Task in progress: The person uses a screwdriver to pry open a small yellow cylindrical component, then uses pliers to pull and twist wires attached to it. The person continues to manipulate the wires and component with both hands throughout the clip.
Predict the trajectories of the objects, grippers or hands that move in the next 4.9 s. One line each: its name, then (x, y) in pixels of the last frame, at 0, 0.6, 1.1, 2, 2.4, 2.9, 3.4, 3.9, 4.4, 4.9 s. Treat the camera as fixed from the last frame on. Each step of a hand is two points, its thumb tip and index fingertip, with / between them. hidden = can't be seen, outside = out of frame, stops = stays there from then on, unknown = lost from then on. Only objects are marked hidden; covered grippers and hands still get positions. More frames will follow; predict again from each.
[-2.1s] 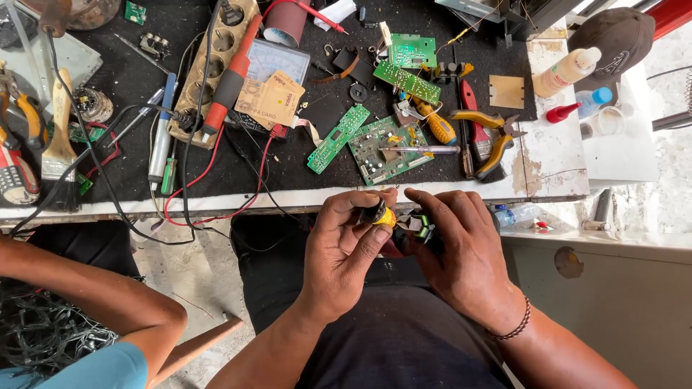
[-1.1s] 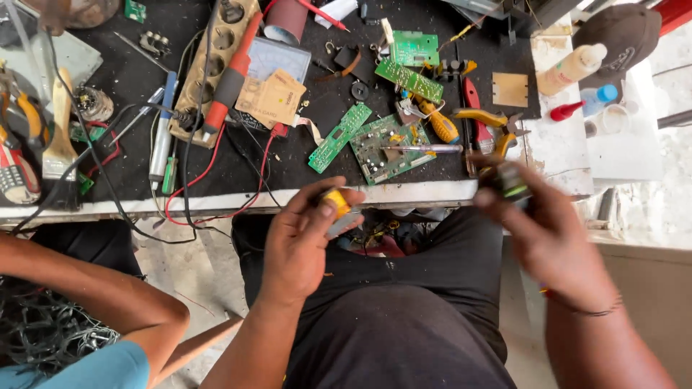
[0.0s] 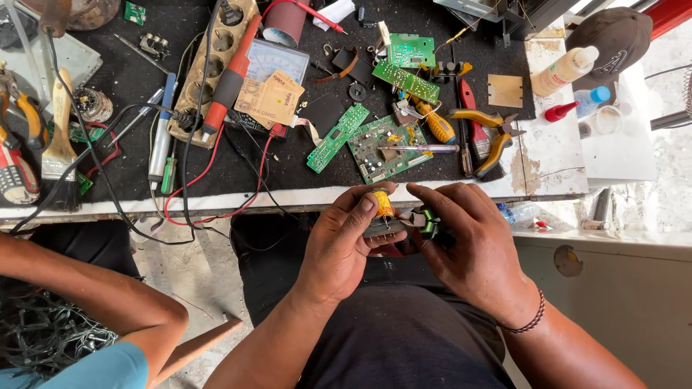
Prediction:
small yellow-taped transformer coil: (381, 207) (382, 218) (379, 219) (346, 183) (349, 156) (356, 162) (349, 159) (357, 166) stops
green and black cutting pliers: (425, 223) (419, 227) (411, 229) (461, 170) (404, 117) (393, 119) stops
slim clear-handled tester screwdriver: (422, 148) (422, 148) (422, 148) (422, 148) (418, 149) (415, 149) (434, 132) (387, 184) stops
left hand: (370, 201)/(386, 189) (380, 214)/(387, 198) (384, 217)/(385, 195) (344, 193)/(341, 162) (351, 167)/(345, 141) (354, 173)/(349, 146) (353, 171)/(349, 138) (364, 176)/(361, 152) (363, 175)/(362, 147) (361, 179)/(358, 140)
right hand: (417, 226)/(412, 187) (413, 236)/(408, 182) (403, 240)/(391, 200) (443, 182)/(457, 155) (396, 132)/(398, 97) (402, 152)/(406, 145) (426, 128)/(423, 122) (385, 187)/(377, 162) (384, 186)/(374, 166) (381, 186)/(370, 168)

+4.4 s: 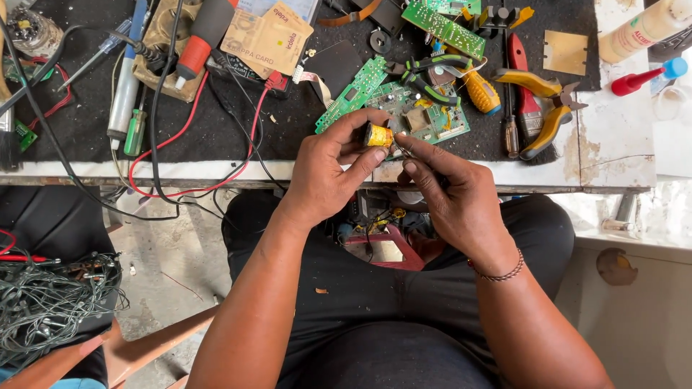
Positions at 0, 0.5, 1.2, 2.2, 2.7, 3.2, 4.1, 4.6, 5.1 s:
left hand: (384, 149)/(384, 112) (381, 155)/(379, 104) (386, 158)/(393, 123) (390, 161)/(392, 126) (394, 155)/(388, 117) (396, 159)/(390, 120) (385, 153)/(384, 111) (389, 153)/(387, 105) (388, 159)/(384, 124)
right hand: (409, 165)/(398, 139) (406, 165)/(393, 140) (413, 164)/(399, 142) (416, 164)/(397, 149) (408, 164)/(400, 148) (425, 183)/(416, 159) (411, 171)/(399, 147) (408, 181)/(401, 150) (388, 160)/(394, 140)

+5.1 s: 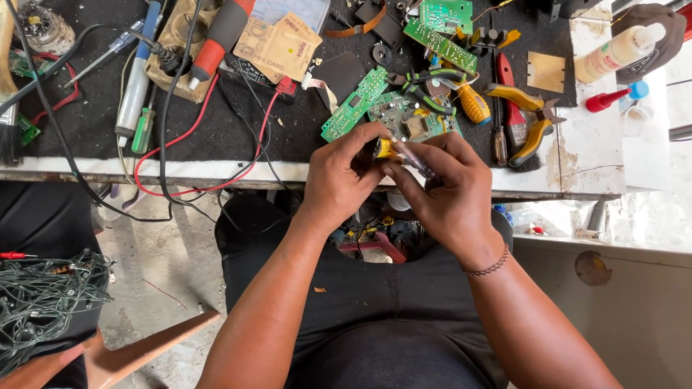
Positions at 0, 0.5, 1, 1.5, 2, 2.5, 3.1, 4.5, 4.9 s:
small yellow-taped transformer coil: (382, 148) (380, 143) (384, 147) (374, 138) (379, 135) (406, 164) (417, 188) (402, 183) (400, 185)
slim clear-handled tester screwdriver: (413, 160) (400, 145) (409, 169) (400, 163) (427, 176) (475, 160) (492, 165) (473, 205) (476, 208)
left hand: (388, 162)/(386, 130) (381, 158)/(384, 129) (386, 162)/(384, 137) (372, 140)/(370, 131) (370, 145)/(365, 129) (412, 187)/(396, 156) (403, 196)/(419, 178) (398, 195)/(392, 173) (387, 195)/(381, 144)
right hand: (390, 163)/(397, 143) (398, 148)/(400, 143) (402, 166)/(404, 162) (392, 161)/(393, 160) (403, 171)/(418, 152) (421, 178)/(427, 160) (439, 182)/(438, 176) (447, 224)/(438, 216) (455, 217)/(439, 211)

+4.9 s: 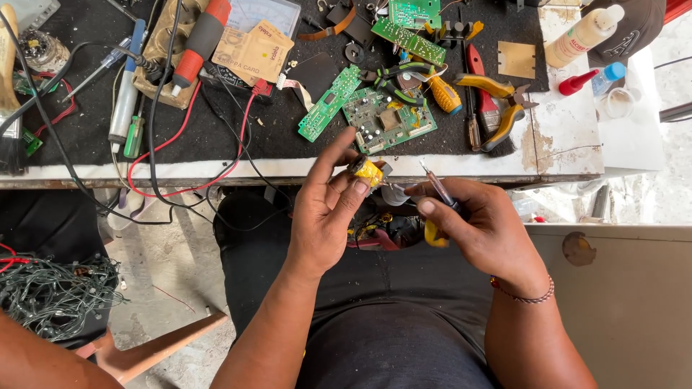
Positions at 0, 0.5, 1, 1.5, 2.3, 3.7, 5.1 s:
small yellow-taped transformer coil: (369, 173) (371, 176) (370, 176) (368, 170) (370, 171) (372, 173) (384, 191)
slim clear-handled tester screwdriver: (440, 190) (407, 196) (403, 204) (397, 200) (396, 201) (399, 204) (409, 206)
left hand: (357, 182)/(349, 135) (372, 190)/(368, 153) (372, 193)/(366, 154) (373, 188)/(360, 150) (374, 185)/(363, 153) (378, 191)/(367, 154) (389, 205)/(385, 170)
right hand: (421, 199)/(407, 195) (420, 217)/(398, 175) (416, 221)/(390, 180) (408, 215)/(387, 175) (402, 212)/(388, 171) (403, 216)/(387, 171) (416, 216)/(396, 184)

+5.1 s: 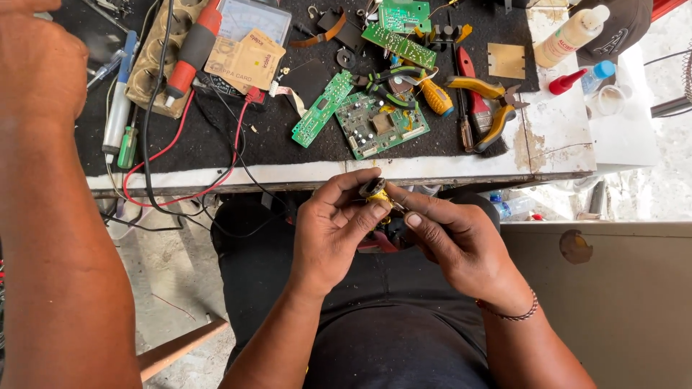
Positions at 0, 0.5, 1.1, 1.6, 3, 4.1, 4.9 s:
small yellow-taped transformer coil: (377, 194) (382, 191) (374, 192) (368, 192) (386, 207) (396, 203) (393, 202)
slim clear-handled tester screwdriver: (402, 210) (409, 204) (401, 211) (415, 197) (443, 219) (461, 206) (476, 187)
left hand: (382, 208)/(378, 174) (378, 201)/(378, 165) (378, 209)/(368, 172) (357, 197)/(373, 164) (387, 223)/(379, 188) (401, 217)/(394, 181) (391, 207)/(402, 171)
right hand: (409, 219)/(389, 188) (420, 212)/(393, 172) (408, 222)/(385, 178) (421, 208)/(402, 166) (393, 228)/(400, 202) (420, 203)/(414, 205) (421, 190)/(419, 190)

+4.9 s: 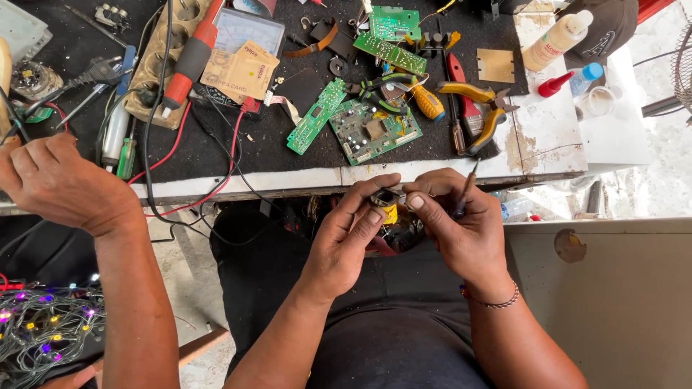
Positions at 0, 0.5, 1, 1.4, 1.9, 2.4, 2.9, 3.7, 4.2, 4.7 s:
small yellow-taped transformer coil: (386, 205) (386, 201) (367, 199) (370, 190) (374, 194) (383, 204) (357, 202) (391, 204) (394, 203) (379, 203)
slim clear-handled tester screwdriver: (466, 189) (472, 186) (463, 188) (475, 183) (469, 182) (455, 188) (524, 170) (474, 203) (482, 197) (491, 198)
left hand: (384, 211)/(394, 176) (383, 209)/(397, 186) (381, 216)/(381, 183) (376, 201)/(379, 181) (369, 202)/(379, 179) (379, 212)/(381, 187) (345, 207)/(364, 186) (381, 214)/(389, 190) (395, 210)/(403, 191) (390, 218)/(399, 200)
right hand: (413, 193)/(412, 194) (424, 187)/(424, 202) (416, 195)/(418, 206) (428, 184)/(432, 204) (422, 216)/(426, 171) (400, 199)/(396, 190) (479, 167)/(466, 163) (409, 206)/(415, 200) (421, 190)/(420, 208) (435, 187)/(436, 209)

